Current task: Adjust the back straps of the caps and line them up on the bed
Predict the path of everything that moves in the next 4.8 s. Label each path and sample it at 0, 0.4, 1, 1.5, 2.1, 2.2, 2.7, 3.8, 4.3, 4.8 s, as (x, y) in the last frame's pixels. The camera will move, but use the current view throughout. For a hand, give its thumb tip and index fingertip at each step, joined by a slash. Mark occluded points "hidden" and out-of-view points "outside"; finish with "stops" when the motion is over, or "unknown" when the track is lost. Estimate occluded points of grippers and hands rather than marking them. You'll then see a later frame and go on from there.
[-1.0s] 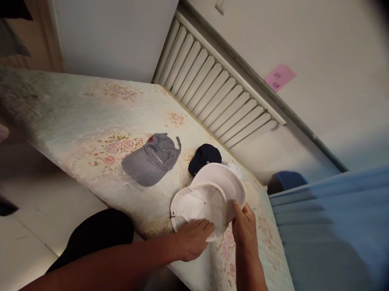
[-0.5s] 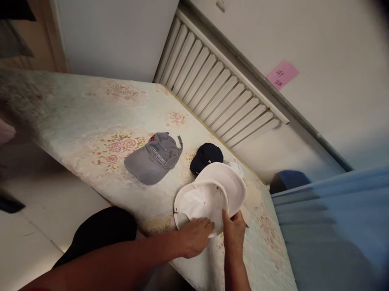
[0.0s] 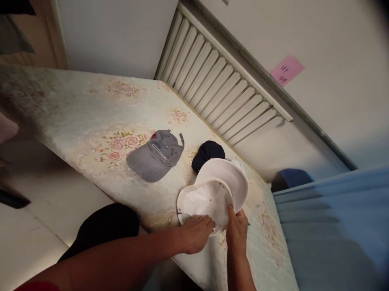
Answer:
white baseball cap with black lettering: (213, 196) (213, 197) (208, 194) (206, 193) (204, 191) (206, 192) (207, 193) (212, 207) (215, 211) (216, 213)
left hand: (207, 235)/(214, 231) (205, 238)/(210, 234) (209, 239)/(211, 231) (203, 232)/(207, 229) (209, 233)/(208, 231) (207, 229)/(209, 229) (211, 230)/(210, 231) (206, 237)/(207, 238) stops
right hand: (230, 204)/(227, 203) (231, 202)/(228, 201) (227, 214)/(227, 204) (231, 210)/(230, 201) (224, 221)/(226, 212) (229, 217)/(229, 210) (217, 224)/(220, 221) (240, 238)/(231, 237) (256, 231)/(251, 227) (218, 242)/(208, 245)

